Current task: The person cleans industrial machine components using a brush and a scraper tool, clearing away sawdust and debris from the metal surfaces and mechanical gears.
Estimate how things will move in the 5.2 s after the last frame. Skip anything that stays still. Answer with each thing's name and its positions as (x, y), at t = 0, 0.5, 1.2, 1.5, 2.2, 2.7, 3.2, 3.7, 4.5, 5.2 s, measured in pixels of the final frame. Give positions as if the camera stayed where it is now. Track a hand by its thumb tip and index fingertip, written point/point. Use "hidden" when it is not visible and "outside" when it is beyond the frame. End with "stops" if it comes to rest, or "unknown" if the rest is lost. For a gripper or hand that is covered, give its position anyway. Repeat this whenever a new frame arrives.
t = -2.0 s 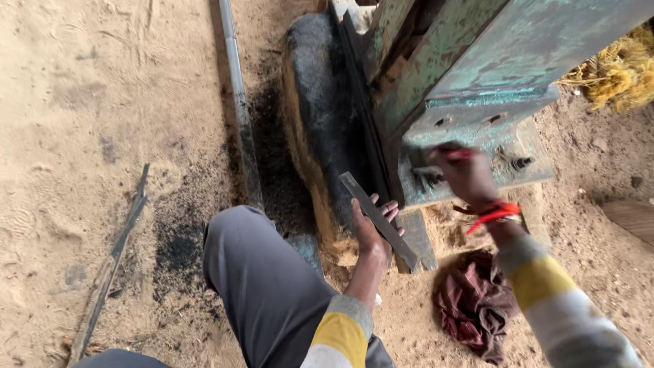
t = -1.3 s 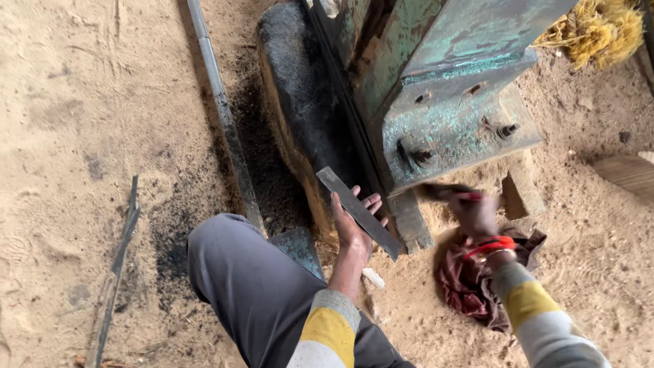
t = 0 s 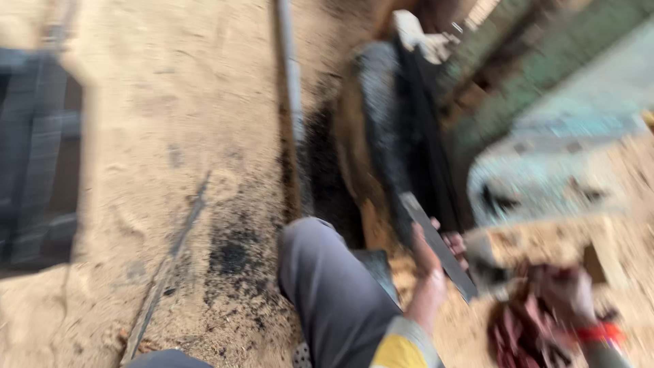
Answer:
flat metal scraper blade: (438, 246) (461, 246) (534, 221) (526, 225) (514, 215) (515, 218) (511, 215) (512, 215) (512, 210) (507, 216)
red-handled paintbrush: (526, 274) (553, 233) (581, 260) outside outside outside outside (632, 275) (635, 278) (614, 305)
left hand: (417, 223)/(437, 223) (446, 219)/(465, 220) (544, 227)/(536, 215) (523, 223)/(539, 208) (519, 230)/(535, 202) (520, 235)/(533, 205) (520, 233)/(533, 204) (517, 229)/(531, 202) (519, 231)/(533, 198) (515, 235)/(528, 202)
right hand: (547, 262)/(549, 263) (575, 231)/(573, 229) (571, 258)/(569, 251) (651, 251)/(653, 248) outside outside outside (636, 272)/(636, 276) (631, 283)/(629, 284) (608, 297)/(608, 305)

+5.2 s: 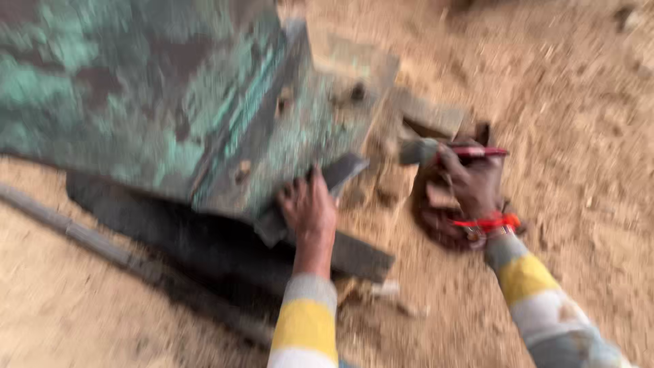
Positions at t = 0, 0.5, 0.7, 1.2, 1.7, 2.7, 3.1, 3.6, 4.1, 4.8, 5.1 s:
flat metal scraper blade: (312, 198) (314, 199) (312, 200) (312, 196) (314, 199) (290, 239) (307, 275) (305, 283) (292, 281) (280, 302) (286, 301)
red-handled paintbrush: (450, 152) (437, 149) (382, 209) (413, 141) (372, 195) (401, 201) (370, 191) (402, 191) (377, 184) (389, 187) (393, 192)
left hand: (335, 203)/(311, 165) (335, 203)/(312, 169) (331, 200)/(310, 169) (333, 201)/(310, 168) (332, 200)/(311, 170) (299, 218)/(299, 226) (281, 261)/(311, 248) (259, 294)/(283, 258) (258, 287)/(278, 259) (241, 310)/(272, 277) (242, 308)/(278, 276)
right hand: (439, 154)/(448, 153) (435, 156)/(431, 157) (392, 211)/(387, 207) (405, 145)/(414, 146) (380, 188)/(380, 185) (378, 209)/(377, 209) (371, 202)/(373, 193) (389, 199)/(390, 194) (373, 191)/(374, 185) (385, 190)/(390, 187) (389, 201)/(392, 198)

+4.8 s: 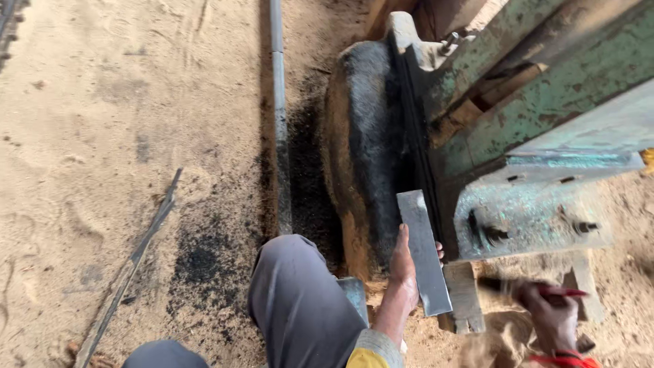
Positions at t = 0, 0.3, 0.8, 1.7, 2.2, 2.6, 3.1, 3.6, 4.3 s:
flat metal scraper blade: (424, 252) (426, 257) (451, 263) (465, 284) (468, 288) (464, 289) (466, 280) (474, 275) (435, 257)
red-handled paintbrush: (529, 289) (522, 294) (508, 285) (549, 286) (539, 302) (623, 315) (635, 285) outside (537, 286)
left hand: (403, 225)/(433, 235) (404, 224)/(433, 240) (434, 235)/(440, 244) (448, 258)/(454, 265) (454, 261)/(452, 269) (450, 257)/(438, 266) (459, 250)/(448, 256) (468, 246)/(452, 251) (452, 240)/(412, 237)
right hand: (526, 288)/(527, 290) (512, 295)/(512, 297) (507, 290)/(505, 288) (555, 294)/(556, 285) (529, 321)/(522, 319) (598, 301)/(599, 292) (621, 273)/(611, 267) (648, 303)/(653, 310) (534, 281)/(530, 273)

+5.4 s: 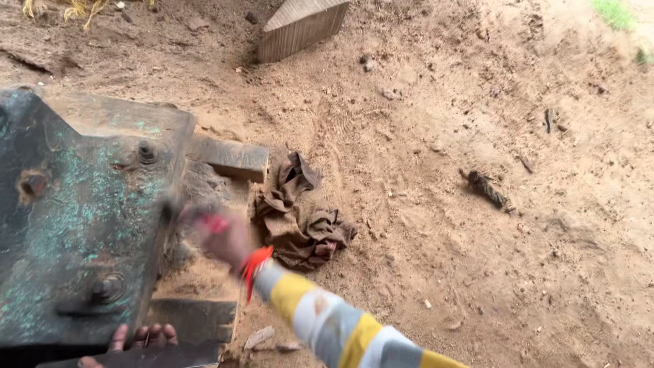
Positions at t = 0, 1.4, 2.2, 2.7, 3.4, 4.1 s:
flat metal scraper blade: (143, 358) outside outside outside outside outside
red-handled paintbrush: (194, 217) (7, 206) (23, 146) outside outside (0, 198)
left hand: outside/(122, 334) outside outside outside outside outside
right hand: (185, 232)/(185, 228) (50, 193)/(42, 197) (26, 149)/(8, 147) outside outside (28, 185)/(12, 176)

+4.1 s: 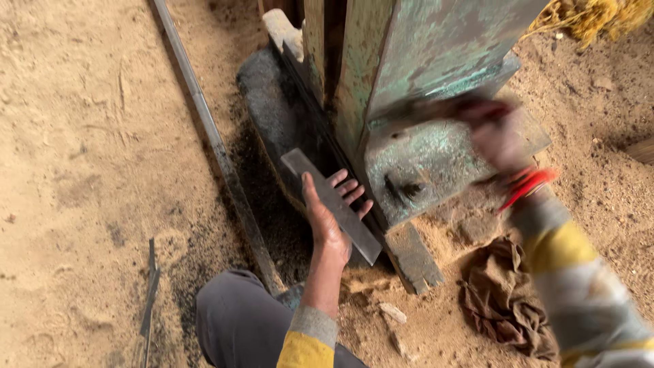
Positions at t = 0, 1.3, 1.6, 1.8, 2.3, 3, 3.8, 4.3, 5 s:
flat metal scraper blade: (331, 205) (260, 225) (223, 258) (206, 268) (205, 266) (240, 223) (262, 182) (262, 204) (284, 215)
red-handled paintbrush: (460, 109) outside (320, 95) (312, 74) (329, 86) outside outside outside outside
left hand: (305, 179)/(344, 174) (201, 200)/(263, 172) (153, 237)/(217, 201) (132, 249)/(199, 211) (118, 245)/(193, 201) (188, 202)/(239, 174) (210, 138)/(273, 127) (212, 167)/(272, 146) (231, 176)/(284, 157)
right hand: (478, 114)/(480, 105) (341, 20)/(354, 6) (335, 76)/(338, 65) (303, 69)/(307, 58) (334, 104)/(344, 101) outside outside unknown

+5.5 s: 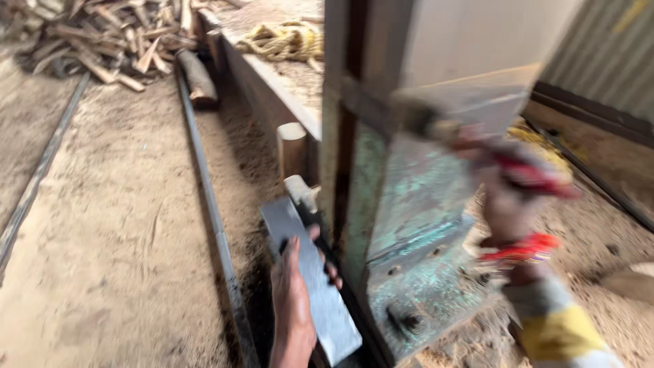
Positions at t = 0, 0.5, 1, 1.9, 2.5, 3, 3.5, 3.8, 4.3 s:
flat metal scraper blade: (312, 280) (360, 152) (381, 144) (366, 158) (379, 154) (350, 119) (376, 71) (383, 50) outside
red-handled paintbrush: (480, 148) (457, 134) (509, 119) (397, 176) (435, 129) (384, 108) (415, 33) outside outside
left hand: (291, 238)/(318, 230) (361, 104)/(372, 107) (367, 88)/(388, 127) (370, 98)/(372, 114) (378, 96)/(391, 128) (344, 52)/(335, 65) outside/(383, 36) outside/(398, 7) outside
right hand: (484, 149)/(488, 147) (455, 146)/(463, 135) (514, 123)/(514, 120) (440, 170)/(442, 162) (493, 124)/(495, 131) (429, 119)/(429, 99) (470, 51)/(467, 21) outside outside

